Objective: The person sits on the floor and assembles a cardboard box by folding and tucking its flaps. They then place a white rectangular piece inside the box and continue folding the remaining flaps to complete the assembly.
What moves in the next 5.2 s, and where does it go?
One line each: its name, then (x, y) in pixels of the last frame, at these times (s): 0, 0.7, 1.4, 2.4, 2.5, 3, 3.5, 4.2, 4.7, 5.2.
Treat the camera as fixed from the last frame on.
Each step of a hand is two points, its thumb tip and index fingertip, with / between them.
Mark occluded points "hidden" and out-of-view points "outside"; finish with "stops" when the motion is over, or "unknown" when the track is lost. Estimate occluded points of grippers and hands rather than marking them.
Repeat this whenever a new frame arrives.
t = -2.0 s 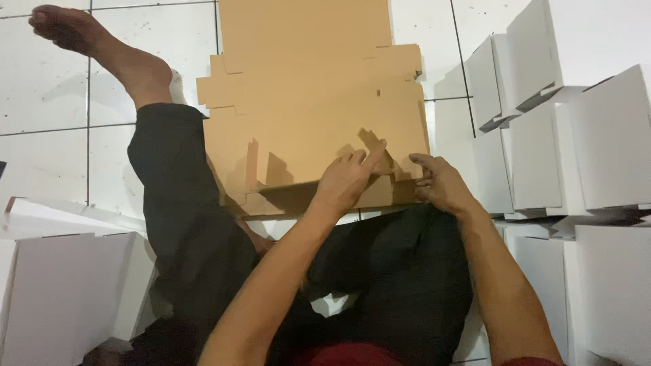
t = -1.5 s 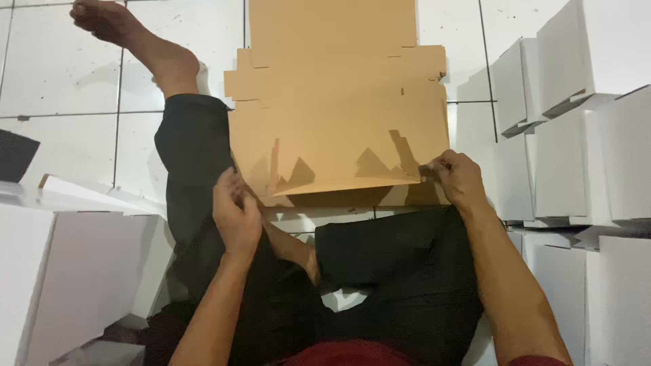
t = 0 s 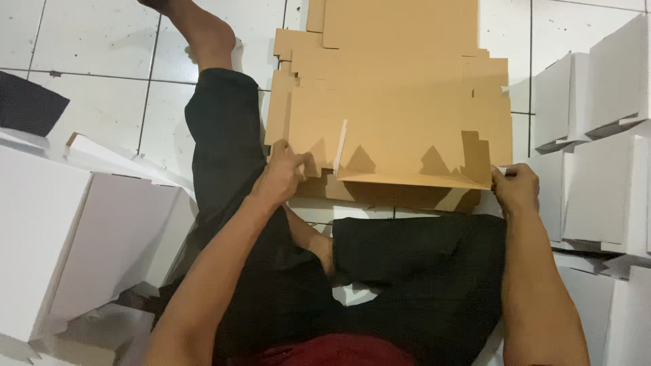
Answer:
brown and white foldable cardboard box: (399, 94) (401, 94) (401, 93) (385, 84) stops
left hand: (298, 167)/(309, 160) (310, 157)/(292, 141) (341, 161)/(335, 131) (409, 169)/(437, 153) (409, 166)/(436, 153) (410, 167)/(439, 154) (410, 169)/(437, 157) (411, 168)/(443, 150) (416, 165)/(440, 152) (420, 169)/(432, 164)
right hand: (491, 166)/(503, 173) (490, 167)/(505, 173) (473, 169)/(484, 171) (459, 178)/(458, 176) (455, 179)/(455, 176) (454, 180)/(454, 176) (445, 174)/(441, 174) (448, 171)/(442, 174) (451, 169)/(444, 166) (449, 167)/(442, 163)

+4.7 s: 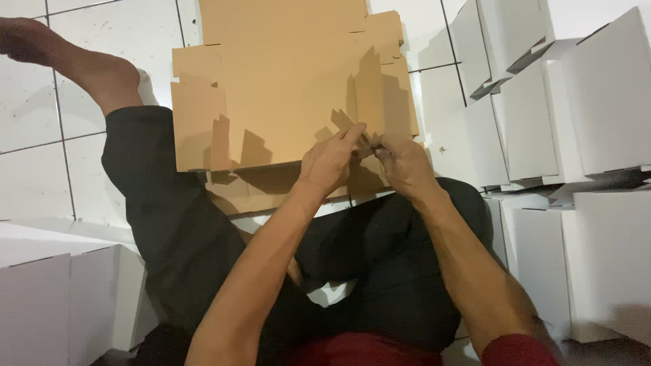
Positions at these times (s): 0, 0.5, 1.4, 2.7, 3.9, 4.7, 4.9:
brown and white foldable cardboard box: (288, 80) (285, 80) (279, 79) (276, 79) (288, 94) (284, 97) (292, 94)
left hand: (340, 154)/(360, 134) (347, 156)/(357, 147) (349, 154)/(361, 143) (350, 152)/(363, 141) (361, 176)/(362, 177) (361, 179)/(360, 162) (279, 184)/(261, 165)
right hand: (380, 146)/(373, 145) (377, 145)/(370, 143) (376, 145)/(381, 123) (361, 142)/(362, 143) (374, 155)/(387, 164) (382, 142)/(396, 151) (395, 136)/(411, 143)

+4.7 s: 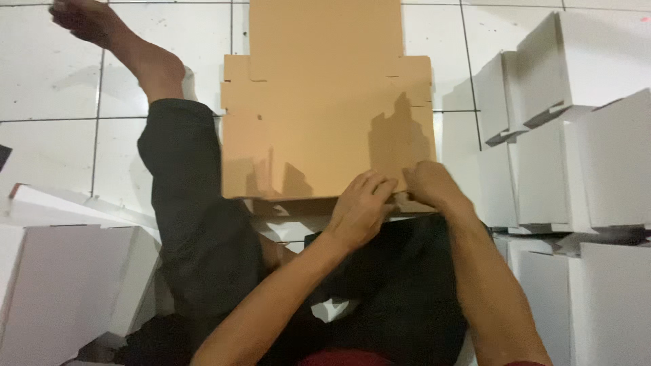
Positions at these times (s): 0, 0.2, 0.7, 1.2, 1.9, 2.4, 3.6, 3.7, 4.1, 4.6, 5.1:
left hand: (389, 198)/(391, 182) (317, 190)/(302, 169) (265, 188)/(244, 168) (270, 208)/(264, 178) (270, 202)/(274, 206) (271, 204)/(281, 201) (278, 206)/(279, 181) (279, 205)/(278, 178) (282, 206)/(275, 190) (276, 207)/(284, 191) (287, 190)/(289, 196)
right hand: (408, 168)/(419, 179) (421, 165)/(434, 174) (375, 160)/(396, 131) (289, 197)/(290, 181) (280, 191)/(294, 187) (278, 190)/(295, 193) (280, 187)/(294, 198) (273, 186)/(288, 195) (280, 182)/(289, 189) (291, 209)/(289, 200) (289, 208)/(293, 199)

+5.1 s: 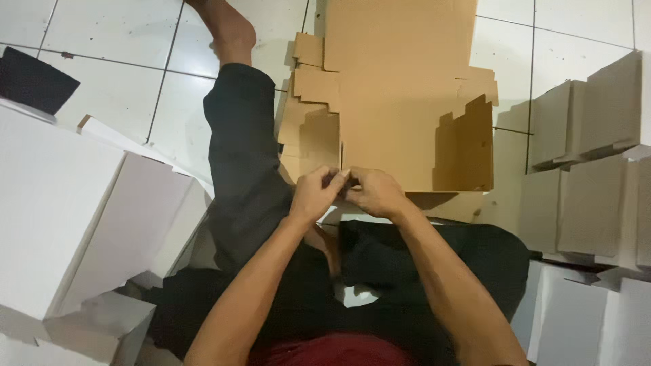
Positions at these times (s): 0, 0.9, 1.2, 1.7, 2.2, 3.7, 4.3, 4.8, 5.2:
brown and white foldable cardboard box: (397, 110) (400, 107) (399, 108) (405, 128) (400, 130) (406, 128) (405, 131) (399, 130) (399, 132)
left hand: (345, 173)/(341, 180) (333, 163)/(333, 178) (337, 162)/(335, 177) (344, 166)/(335, 142) (337, 168)/(333, 139) (334, 140)/(349, 120) (346, 134)/(349, 119) (306, 90)/(294, 89) (310, 98)/(292, 84)
right hand: (341, 191)/(344, 184) (350, 190)/(341, 178) (355, 185)/(355, 188) (338, 216)/(344, 205) (334, 210)/(330, 204) (473, 151)/(466, 140) (470, 151)/(469, 143) (516, 139)/(513, 142) (499, 139)/(511, 134)

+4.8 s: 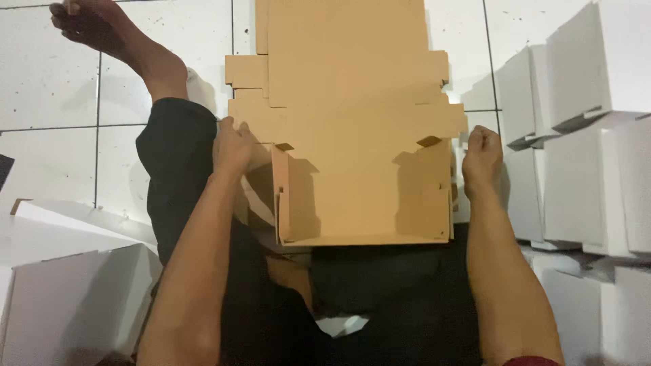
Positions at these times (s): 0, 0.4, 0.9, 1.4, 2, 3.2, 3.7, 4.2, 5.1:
brown and white foldable cardboard box: (353, 140) (354, 142) (350, 144) (345, 140) (345, 148) (342, 146) (338, 161) (338, 181) (325, 159)
left hand: (240, 122)/(231, 120) (250, 126)/(229, 114) (253, 125)/(229, 117) (251, 117)/(230, 109) (295, 128)/(294, 117) (279, 113)/(245, 85) (265, 126)/(246, 98) (234, 173)/(217, 143) (382, 158)/(380, 142)
right hand: (475, 130)/(475, 131) (462, 127)/(474, 119) (440, 128)/(462, 124) (438, 105)/(439, 109) (388, 113)/(390, 118) (391, 117)/(421, 85) (401, 116)/(423, 93) (413, 131)/(423, 116) (425, 148)/(428, 134)

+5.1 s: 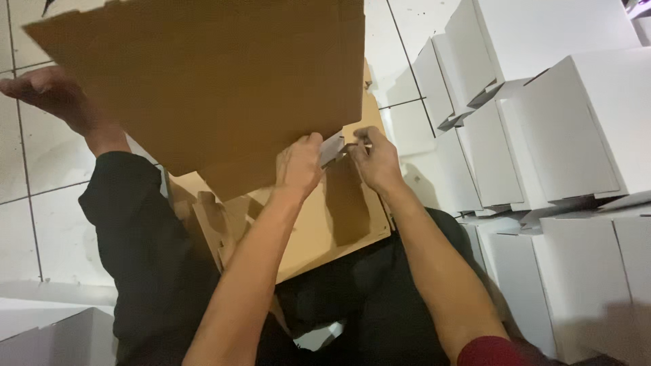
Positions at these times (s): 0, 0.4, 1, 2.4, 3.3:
left hand: (321, 165)/(315, 151) (316, 153)/(315, 152) (322, 164)/(325, 151) (307, 155)/(315, 145) (315, 160)/(322, 154)

